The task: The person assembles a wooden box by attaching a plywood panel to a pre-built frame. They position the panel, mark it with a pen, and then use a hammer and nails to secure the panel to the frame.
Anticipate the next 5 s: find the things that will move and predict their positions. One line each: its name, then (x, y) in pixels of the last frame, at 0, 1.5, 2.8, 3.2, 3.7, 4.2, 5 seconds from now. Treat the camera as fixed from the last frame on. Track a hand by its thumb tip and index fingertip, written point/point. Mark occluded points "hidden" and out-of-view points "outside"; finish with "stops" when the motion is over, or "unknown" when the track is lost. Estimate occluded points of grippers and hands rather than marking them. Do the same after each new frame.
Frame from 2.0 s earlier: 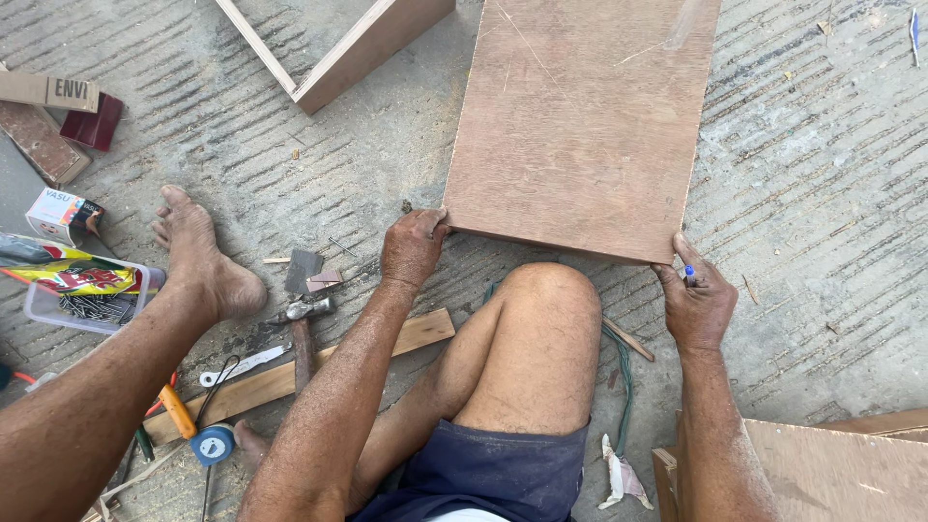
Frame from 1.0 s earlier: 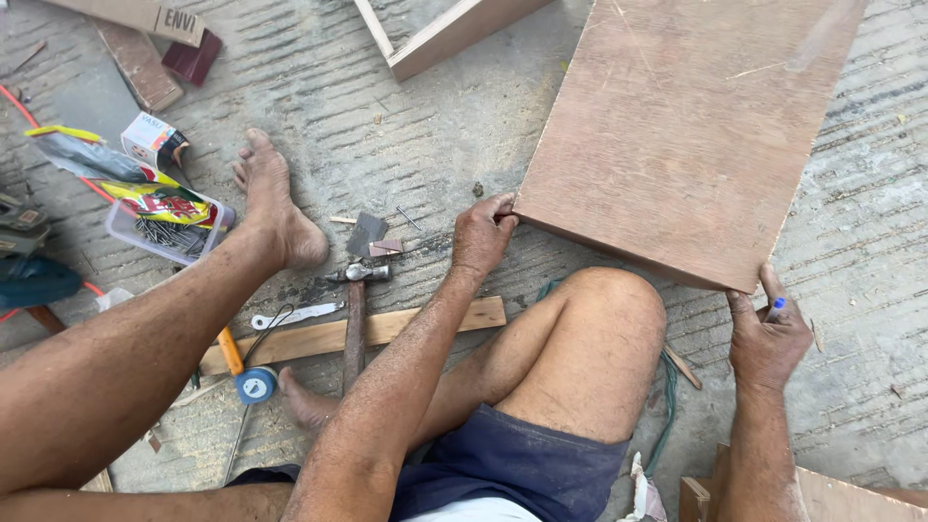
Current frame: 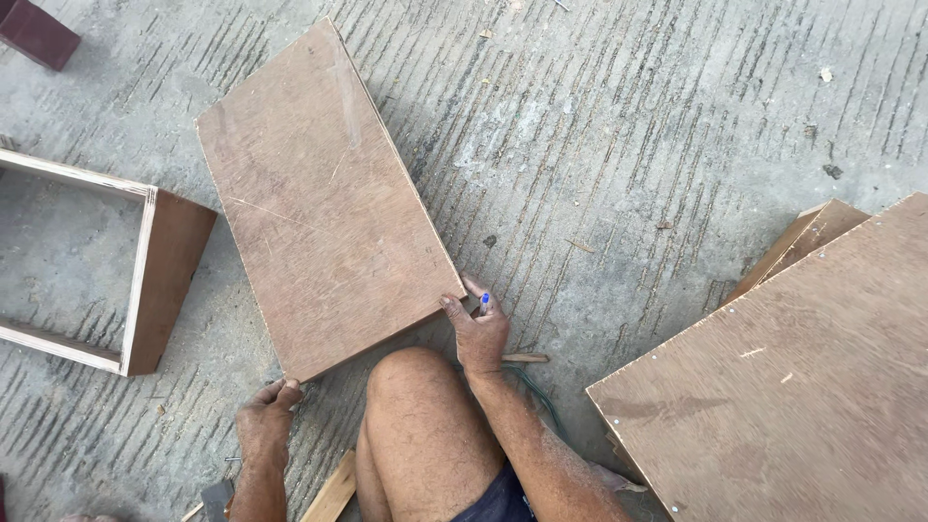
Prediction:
plywood panel: (328, 203) (348, 200) (366, 189) (367, 191) stops
blue-capped ballpoint pen: (483, 302) (500, 291) (509, 279) stops
left hand: (296, 383)/(291, 382) (301, 373)/(303, 374) (311, 369)/(312, 373) (310, 369)/(309, 373) (312, 373)/(302, 372) (312, 372)/(303, 374) (309, 363)/(305, 377)
right hand: (444, 297)/(462, 280) (453, 291)/(473, 282) (460, 282)/(476, 279) stops

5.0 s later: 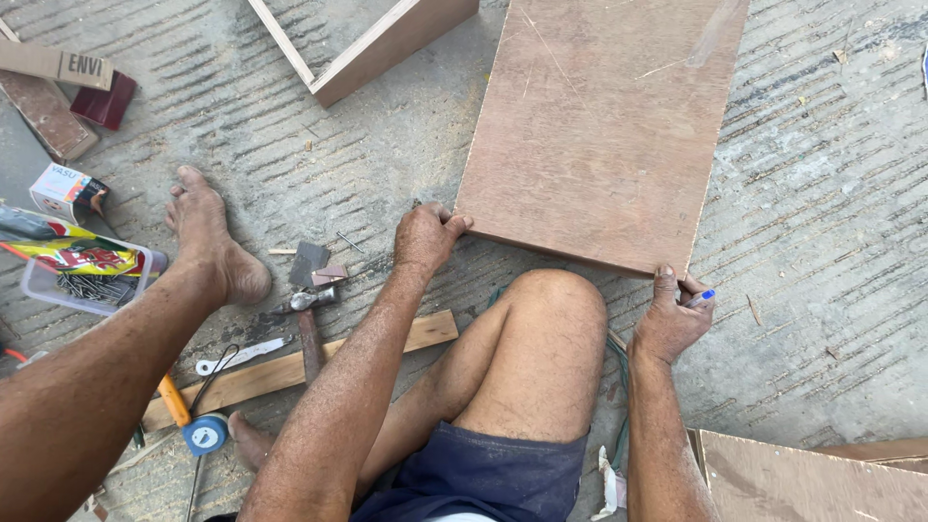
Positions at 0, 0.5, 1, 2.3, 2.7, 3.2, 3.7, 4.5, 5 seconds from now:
plywood panel: (602, 116) (601, 117) (602, 106) (636, 106) (562, 146) (623, 104) stops
blue-capped ballpoint pen: (700, 297) (687, 305) (690, 294) (469, 305) stops
yellow printed tea packet: (65, 244) (65, 244) (65, 244) (65, 244) (65, 244) (30, 217) (31, 252) outside outside
left hand: (470, 221)/(450, 228) (469, 222)/(451, 227) (473, 220)/(454, 223) (471, 207)/(455, 207) (173, 164)/(165, 163) (81, 217)/(70, 215) outside (96, 257)/(89, 252) (129, 208)/(128, 197)
right hand: (664, 268)/(678, 275) (658, 284)/(683, 267) (666, 282)/(680, 265) (479, 220)/(471, 215) (484, 181)/(483, 178) (472, 186)/(468, 184) (459, 176)/(454, 179) (468, 185)/(465, 189) (469, 195)/(462, 183)

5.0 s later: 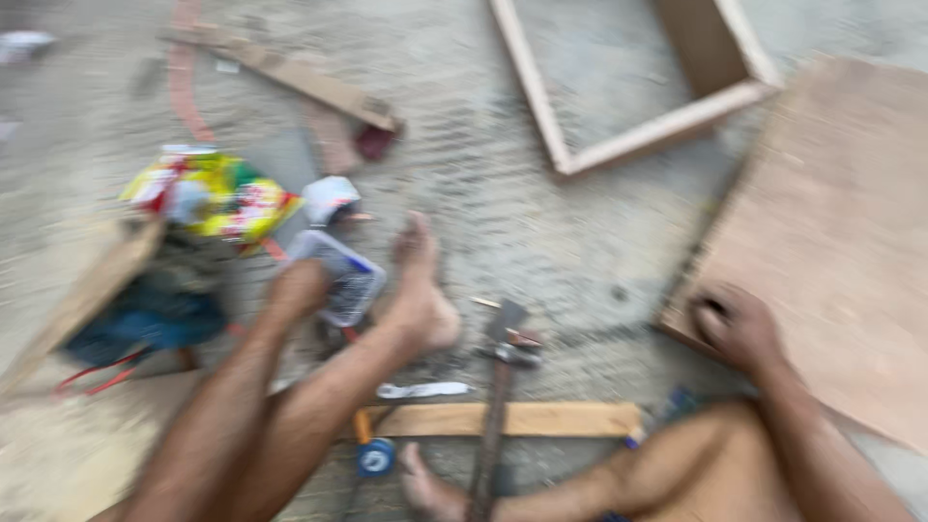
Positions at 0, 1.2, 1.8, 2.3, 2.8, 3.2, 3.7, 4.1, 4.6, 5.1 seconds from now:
wooden-handled hammer: (494, 421) (494, 421) (501, 440) (493, 442) (516, 438) (663, 420) (671, 401) (661, 401) (629, 409) (603, 419)
left hand: (398, 245)/(387, 231) (665, 346)/(658, 335) (521, 450)/(500, 402) (514, 465)/(480, 422) (547, 461)/(529, 438) (685, 456)/(662, 411) (696, 439)/(663, 395) (687, 437)/(655, 394) (649, 434)/(624, 400) (624, 433)/(602, 413)
right hand: (703, 311)/(696, 296) (712, 329)/(705, 320) (709, 338)/(701, 332) (712, 339)/(702, 331) (714, 343)/(705, 335) (714, 345)/(707, 335) (710, 345)/(703, 334) (709, 345)/(705, 336) (723, 344)/(706, 330) (731, 304)/(730, 271)

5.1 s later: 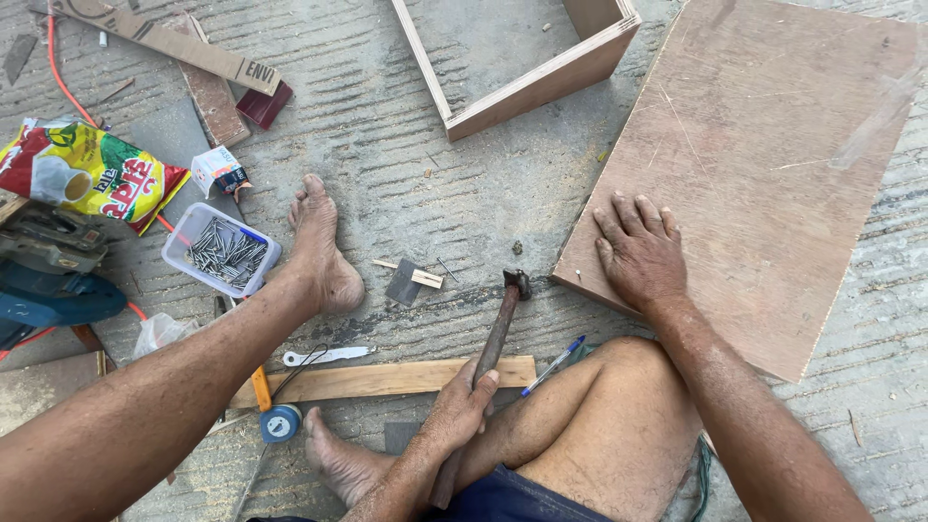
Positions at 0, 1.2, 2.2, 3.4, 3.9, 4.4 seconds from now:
plywood panel: (747, 174) (747, 174) (747, 174) (738, 191) (710, 217) (698, 210)
wooden-handled hammer: (487, 362) (531, 338) (462, 308) (457, 319) stops
left hand: (497, 372)/(488, 358) (530, 352)/(532, 354) (468, 331)/(451, 318) (573, 282)/(568, 268) stops
right hand: (598, 241)/(599, 210) (600, 243)/(600, 208) (730, 292)/(792, 273) (780, 314)/(861, 298) unknown

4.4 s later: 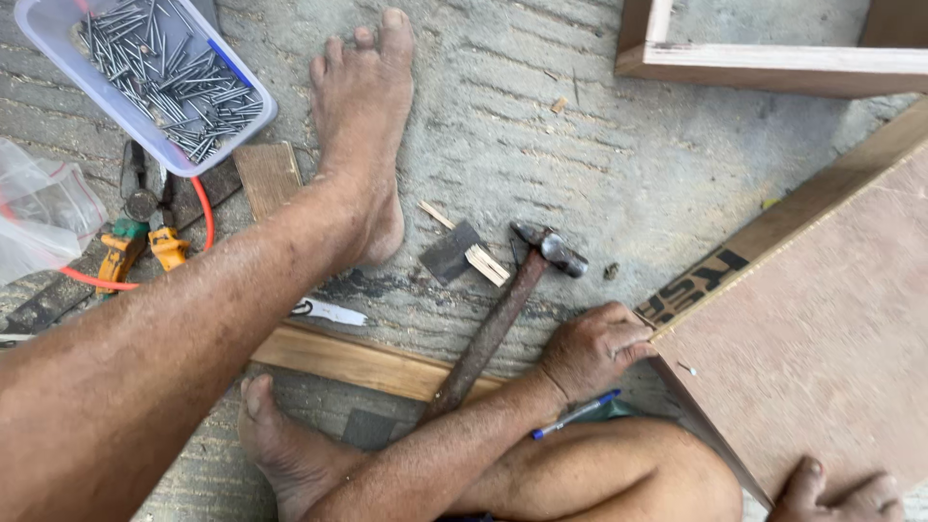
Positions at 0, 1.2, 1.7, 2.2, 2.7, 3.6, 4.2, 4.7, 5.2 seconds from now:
plywood panel: (819, 348) (808, 287) stops
wooden-handled hammer: (490, 334) (568, 463) (541, 416) (361, 497) (252, 392) outside (491, 405) (459, 451) (449, 421)
left hand: (650, 355)/(646, 336) (571, 496)/(555, 427) (537, 431)/(523, 386) (496, 163)/(407, 123) (392, 115)/(358, 88) (645, 505)/(636, 451) (403, 96)/(386, 49) (379, 99)/(338, 59) (284, 67)/(262, 49)

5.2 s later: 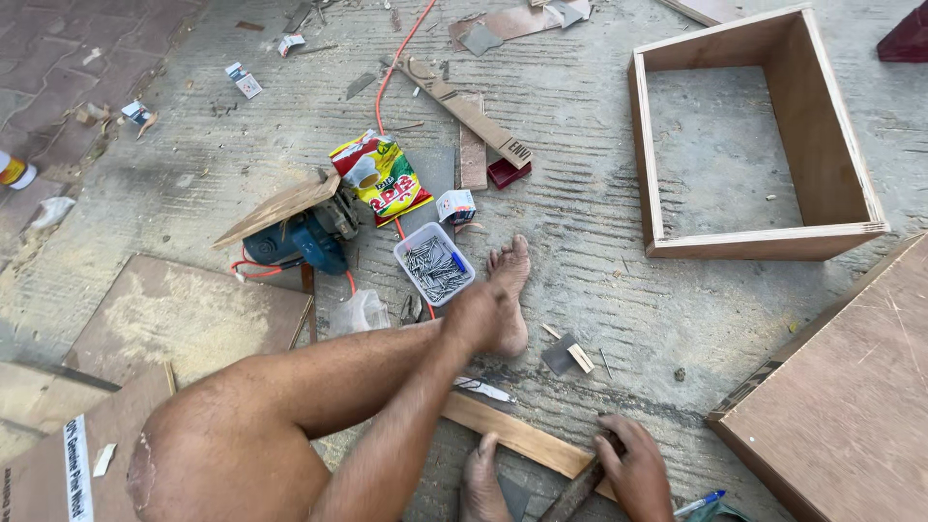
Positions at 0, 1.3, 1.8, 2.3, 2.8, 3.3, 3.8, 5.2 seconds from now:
wooden-handled hammer: (577, 490) (569, 498) (569, 498) (569, 498) (562, 510) (570, 513) outside outside
small steel nail: hidden hidden hidden hidden (648, 477) (740, 494) (838, 513) (828, 515)
left hand: (502, 246)/(483, 251) (531, 252)/(501, 263) (551, 257)/(515, 263) (559, 260)/(522, 265) (553, 264)/(522, 268) (558, 269)/(524, 273) (562, 274)/(524, 284) (563, 272)/(527, 275)
right hand: (597, 439)/(605, 421) outside/(638, 516) (632, 498)/(634, 483) (629, 497)/(629, 481) (646, 507)/(663, 484) (668, 521)/(664, 506) (833, 520)/(839, 513) (827, 521)/(830, 517)

